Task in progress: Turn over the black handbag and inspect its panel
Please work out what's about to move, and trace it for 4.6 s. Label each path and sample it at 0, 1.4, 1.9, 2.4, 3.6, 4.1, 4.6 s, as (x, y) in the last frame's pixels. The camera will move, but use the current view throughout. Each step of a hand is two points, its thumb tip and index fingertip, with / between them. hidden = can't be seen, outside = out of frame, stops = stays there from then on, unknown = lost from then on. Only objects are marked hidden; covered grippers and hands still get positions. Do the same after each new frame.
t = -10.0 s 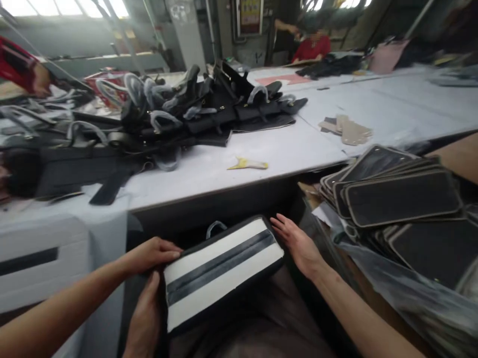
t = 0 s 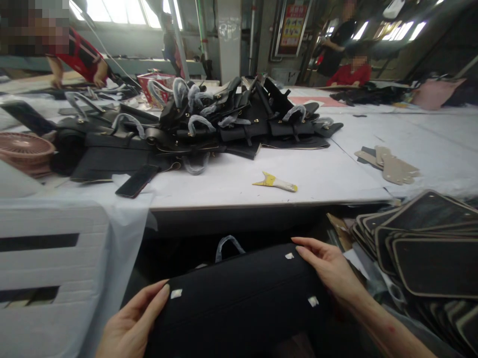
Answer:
black handbag: (240, 303) (251, 297) (241, 290) (243, 299) (237, 292) (231, 307) (232, 306)
left hand: (167, 291)/(168, 283) (175, 285)/(180, 277) unknown
right hand: (295, 247)/(290, 241) (290, 251)/(289, 246) (290, 248)/(284, 244) (289, 250)/(284, 244) (289, 247)/(283, 246) (288, 246)/(284, 245) (300, 261)/(294, 263)

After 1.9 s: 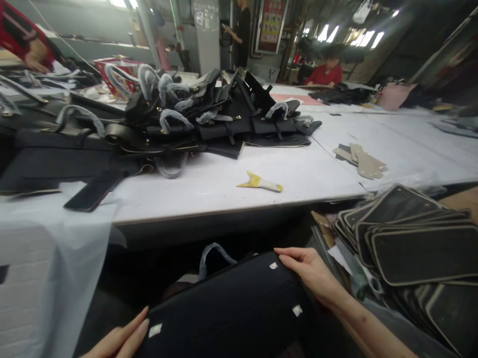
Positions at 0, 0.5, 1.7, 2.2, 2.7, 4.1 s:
black handbag: (228, 311) (230, 323) (223, 313) (217, 333) (218, 334) (225, 318)
right hand: (278, 256)/(273, 250) (278, 258)/(272, 251) (277, 254)/(271, 252) (276, 253)/(273, 251) (289, 269)/(283, 270) (282, 262)/(276, 250)

